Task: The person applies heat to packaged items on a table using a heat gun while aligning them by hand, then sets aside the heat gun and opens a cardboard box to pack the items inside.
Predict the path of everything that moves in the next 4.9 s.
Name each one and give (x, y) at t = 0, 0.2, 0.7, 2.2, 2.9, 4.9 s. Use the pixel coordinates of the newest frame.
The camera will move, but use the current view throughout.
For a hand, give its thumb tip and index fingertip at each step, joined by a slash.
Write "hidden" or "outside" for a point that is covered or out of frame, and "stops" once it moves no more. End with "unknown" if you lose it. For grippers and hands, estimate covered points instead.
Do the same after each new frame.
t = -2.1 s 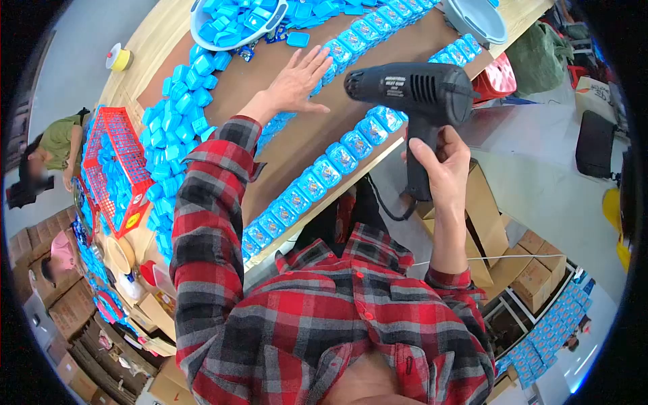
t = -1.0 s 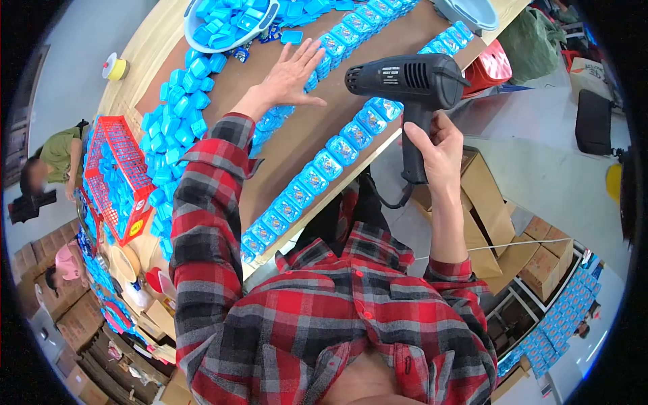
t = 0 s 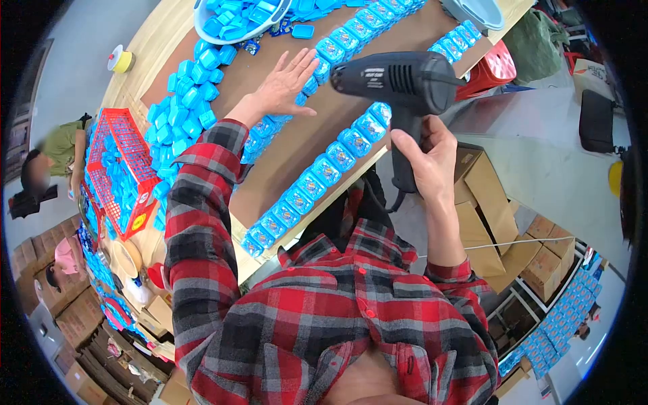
black heat gun: (402, 84) (399, 93) (413, 87) (346, 129) (371, 137) hidden
right hand: (398, 135)/(403, 122) (394, 142)/(399, 128) (415, 134)/(415, 121) (343, 185)/(352, 164) (363, 182)/(371, 168) unknown

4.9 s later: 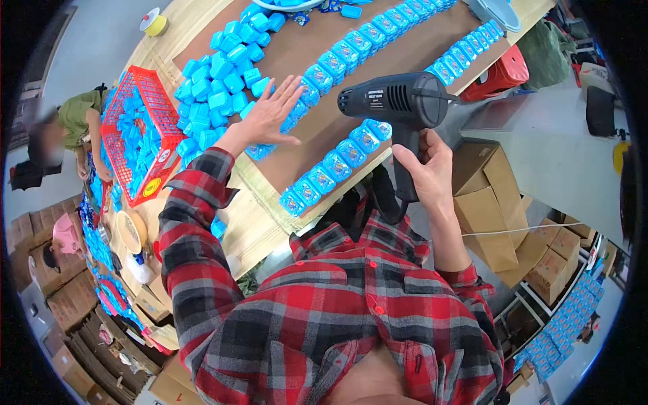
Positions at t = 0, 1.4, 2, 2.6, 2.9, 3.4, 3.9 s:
black heat gun: hidden (401, 101) (394, 112) (368, 123) (369, 124) (364, 125) (355, 132)

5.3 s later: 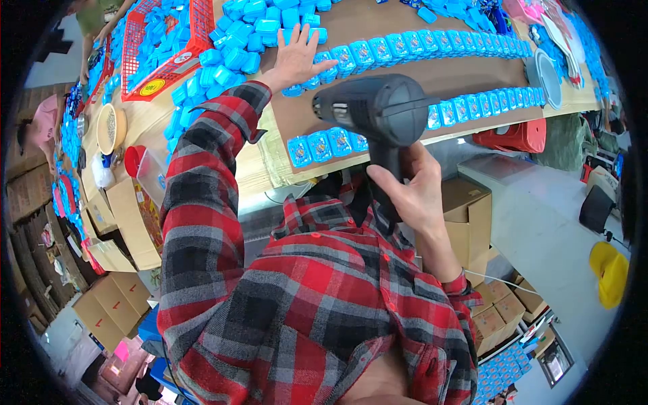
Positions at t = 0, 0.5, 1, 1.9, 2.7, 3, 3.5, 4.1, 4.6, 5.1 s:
black heat gun: (377, 111) (362, 117) (437, 109) (431, 36) outside outside outside outside (334, 6) (320, 28)
right hand: (376, 171)/(385, 145) (364, 174)/(371, 149) (435, 161)/(443, 141) (456, 81)/(448, 67) (444, 20)/(431, 10) outside outside outside (380, 19)/(367, 15) (369, 49)/(358, 40)

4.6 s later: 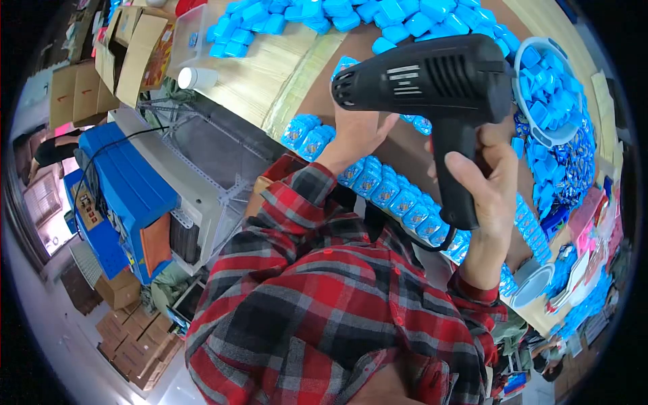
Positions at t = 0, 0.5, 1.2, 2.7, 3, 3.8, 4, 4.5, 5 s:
black heat gun: (440, 88) (398, 93) (435, 126) (554, 135) (549, 120) (543, 128) (544, 138) (553, 156) (543, 129)
left hand: (393, 118)/(382, 82) (391, 120)/(388, 93) (389, 121)/(381, 89) (418, 134)/(406, 92) (419, 133)/(410, 90) unknown
right hand: (453, 156)/(455, 129) (405, 167)/(414, 141) (436, 194)/(438, 163) (549, 180)/(545, 158) (547, 165)/(542, 146) (535, 169)/(534, 157) (538, 179)/(536, 164) (546, 200)/(543, 184) (536, 172)/(534, 155)

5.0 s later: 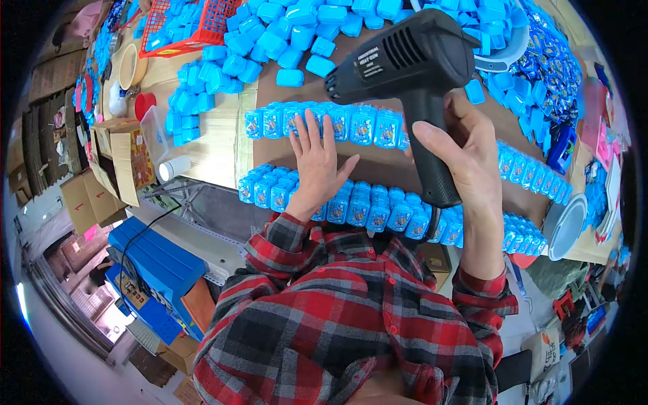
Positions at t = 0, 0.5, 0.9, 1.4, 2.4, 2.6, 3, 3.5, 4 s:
black heat gun: (411, 69) (477, 109) (482, 108) (472, 98) (527, 234) (564, 270) (611, 254) (561, 108) (524, 70)
left hand: (353, 154)/(329, 117) (379, 168)/(363, 125) unknown
right hand: (424, 131)/(425, 106) (481, 172)/(481, 149) (488, 172)/(485, 147) (476, 159)/(477, 138) (525, 289)/(525, 260) (544, 324)/(549, 294) (588, 316)/(596, 279) (588, 161)/(573, 137) (548, 109)/(528, 94)

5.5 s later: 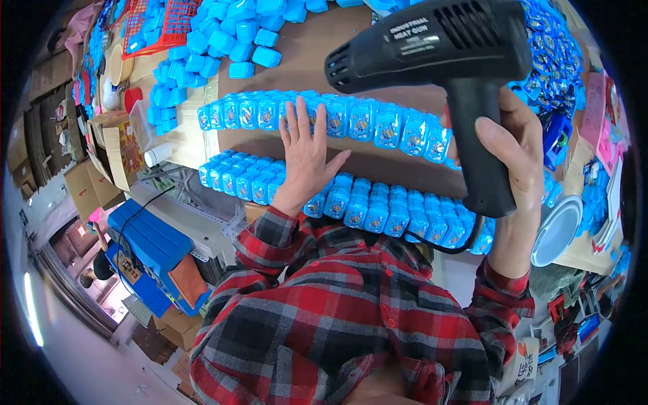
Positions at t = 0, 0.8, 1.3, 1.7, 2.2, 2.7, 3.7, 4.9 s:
black heat gun: (454, 56) (496, 109) (515, 122) (521, 116) (536, 134) (534, 194) (608, 273) (562, 112)
right hand: (478, 122)/(467, 96) (507, 180)/(503, 148) (517, 190)/(513, 157) (523, 178)/(521, 150) (543, 194)/(539, 164) (533, 259)/(526, 221) (585, 325)/(593, 291) (581, 167)/(564, 140)

